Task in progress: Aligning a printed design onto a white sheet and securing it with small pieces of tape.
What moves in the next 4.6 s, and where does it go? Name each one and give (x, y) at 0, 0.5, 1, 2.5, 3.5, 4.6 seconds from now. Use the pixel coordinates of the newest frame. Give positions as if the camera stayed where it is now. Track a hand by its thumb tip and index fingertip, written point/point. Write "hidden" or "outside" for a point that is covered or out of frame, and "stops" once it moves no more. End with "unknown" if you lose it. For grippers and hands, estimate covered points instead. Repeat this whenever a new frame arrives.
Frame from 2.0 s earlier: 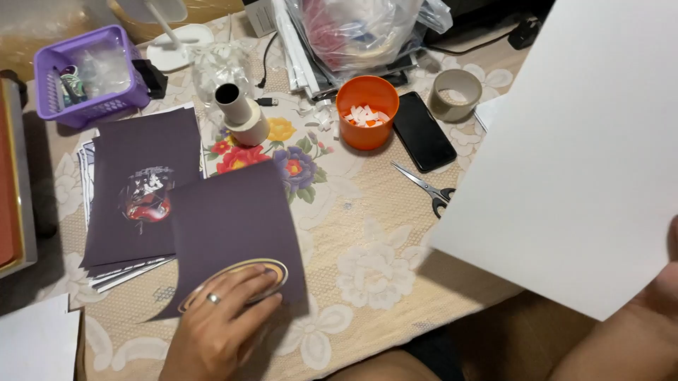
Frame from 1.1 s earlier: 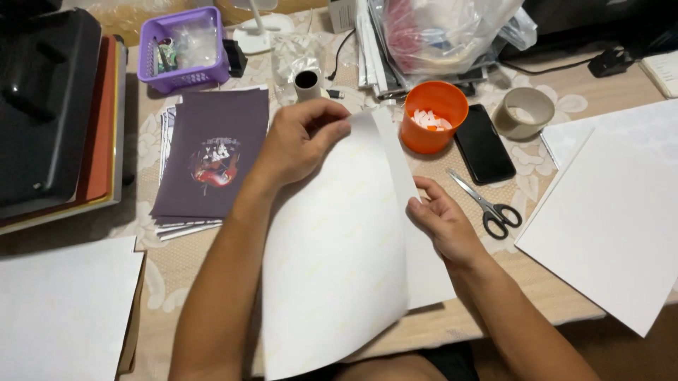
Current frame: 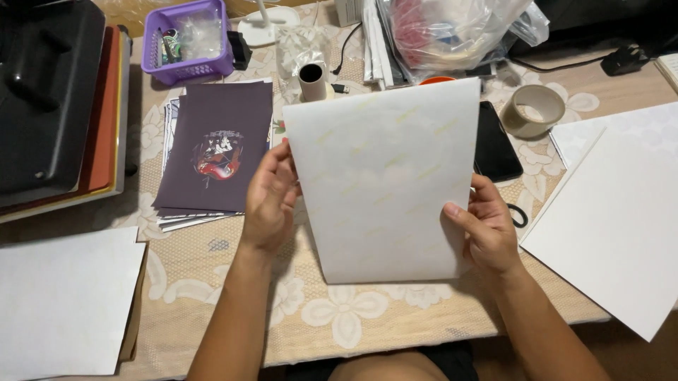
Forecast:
purple printed sheet with white back: (383, 182) (385, 190) (377, 232) (378, 241) (377, 240) (379, 246)
left hand: (280, 170)/(297, 143) (310, 199)/(294, 166) (306, 180)/(294, 146) (311, 175)/(312, 164) (313, 178)/(315, 167) (313, 180)/(314, 172)
right hand: (449, 204)/(454, 177) (439, 204)/(459, 173) (431, 219)/(439, 187) (410, 159)/(412, 146) (403, 171)/(419, 150) (448, 125)/(440, 117)

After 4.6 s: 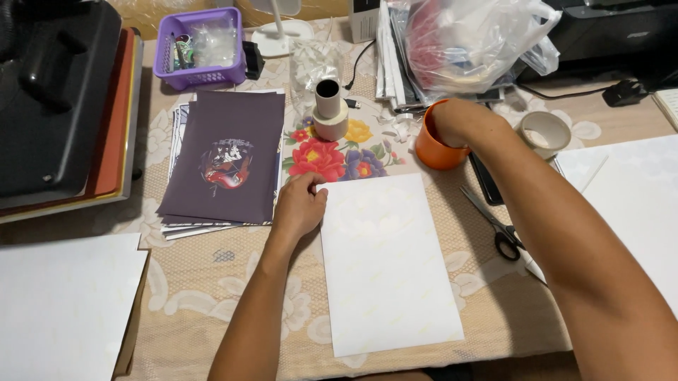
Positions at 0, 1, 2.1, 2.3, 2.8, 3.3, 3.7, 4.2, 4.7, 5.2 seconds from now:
small strip of tape: hidden (436, 133) (392, 204) (392, 202) (391, 205) (389, 207) (389, 208) (388, 209) (390, 205) (388, 203)
left hand: (324, 193)/(324, 185) (333, 186)/(324, 174) (385, 206)/(382, 192) (386, 205)/(380, 194) (385, 207)/(374, 194) (385, 210)/(373, 195) stops
right hand: (457, 145)/(449, 136) (441, 132)/(451, 117) (404, 203)/(395, 192) (402, 201)/(395, 192) (404, 203)/(397, 198) (404, 205)/(394, 203) (403, 205)/(395, 203) (400, 206)/(394, 204) stops

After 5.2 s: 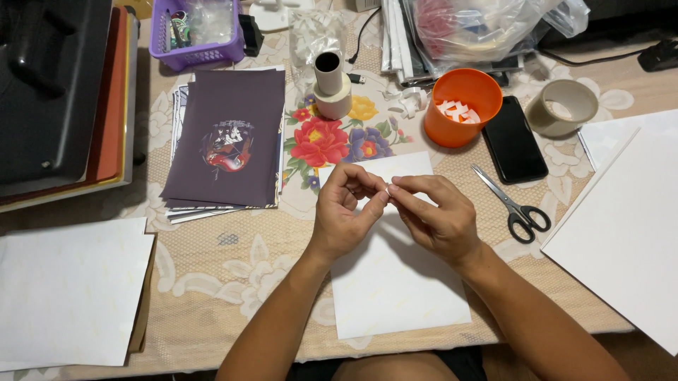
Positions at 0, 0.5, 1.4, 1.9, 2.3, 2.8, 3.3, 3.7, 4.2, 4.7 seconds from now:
small strip of tape: (387, 188) (384, 187) (410, 175) (402, 180) (388, 196) (431, 154) (464, 130) (469, 127) (450, 140) (446, 146)
white tape backing strip: hidden hidden (389, 189) (328, 142) (356, 101) hidden hidden hidden hidden hidden
left hand: (386, 193)/(371, 184) (383, 193)/(366, 182) (378, 196)/(369, 188) (322, 150)/(308, 140) (366, 102)/(360, 85) (401, 84)/(387, 80) (379, 202)/(369, 161) (377, 203)/(369, 162) (379, 204)/(374, 163) (353, 183)/(351, 158)
right hand: (396, 196)/(389, 192) (396, 198)/(386, 192) (427, 173)/(422, 168) (412, 175)/(396, 188) (397, 183)/(380, 209) (446, 152)/(424, 158) (472, 131)/(442, 143) (476, 126)/(441, 144) (454, 139)/(428, 152) (453, 141)/(428, 159)

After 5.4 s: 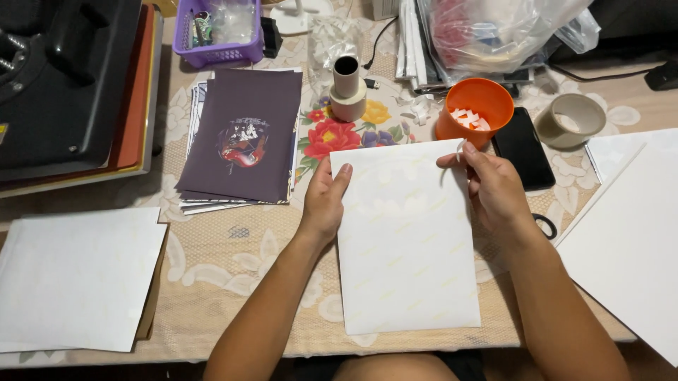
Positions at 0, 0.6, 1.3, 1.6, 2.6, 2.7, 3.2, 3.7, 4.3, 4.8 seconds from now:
small strip of tape: (460, 151) (394, 109) (359, 139) (360, 140) (359, 152) (357, 154) (360, 148) (362, 144) (362, 141) (369, 138)
right hand: (468, 153)/(446, 165) (395, 110)/(391, 98) (366, 134)/(362, 136) (368, 137)/(363, 138) (377, 158)/(355, 140) (379, 162)/(356, 144) (362, 158)/(344, 132) (365, 170)/(358, 149) (367, 170)/(357, 153) (367, 164)/(362, 148)

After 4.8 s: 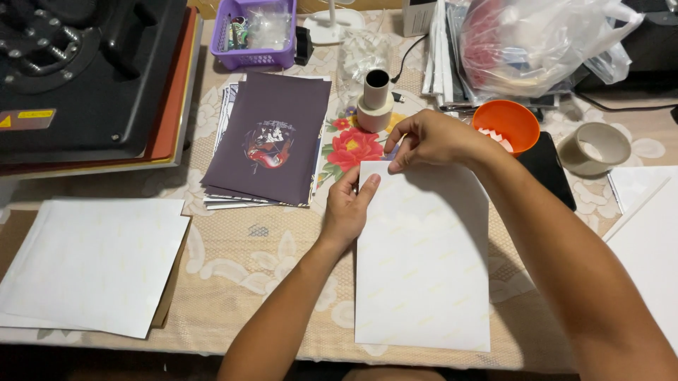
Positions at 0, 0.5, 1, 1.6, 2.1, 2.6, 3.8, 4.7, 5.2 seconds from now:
small strip of tape: hidden hidden hidden hidden (489, 129) (463, 159) (453, 179) (463, 187) (506, 174)
left hand: (379, 174)/(381, 164) (368, 177)/(367, 169) (366, 177)/(351, 165) (358, 182)/(347, 165) (370, 183)/(347, 158) (438, 191)/(429, 167) (445, 178)/(444, 156) (457, 191)/(462, 158) (432, 135)/(430, 119)
right hand: (393, 173)/(390, 157) (464, 121)/(460, 108) (510, 144)/(494, 131) (503, 148)/(493, 141) (503, 118)/(494, 110) (474, 165)/(478, 149) (474, 183)/(463, 176) (458, 192)/(461, 182) (525, 162)/(519, 165)

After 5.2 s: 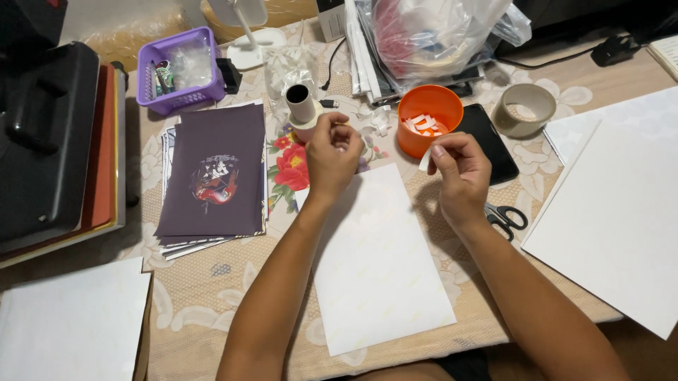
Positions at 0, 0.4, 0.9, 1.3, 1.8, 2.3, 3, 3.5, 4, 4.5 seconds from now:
small strip of tape: (425, 160) (414, 151) (411, 146) (407, 151) (413, 148) (401, 161) (375, 134) (362, 148) (367, 150) (372, 150)
left hand: (353, 137)/(346, 123) (350, 132)/(360, 122) (357, 217)/(353, 175) (355, 218)/(354, 176) (358, 220)/(353, 178) (359, 213)/(358, 167) (347, 188)/(347, 171) stops
right hand: (437, 145)/(435, 148) (426, 140)/(401, 175) (423, 139)/(400, 162) (415, 141)/(398, 166) (420, 141)/(402, 165) (410, 146)/(388, 166) (373, 128)/(374, 123) (362, 153)/(360, 142) (369, 147)/(368, 140) (375, 146)/(370, 138)

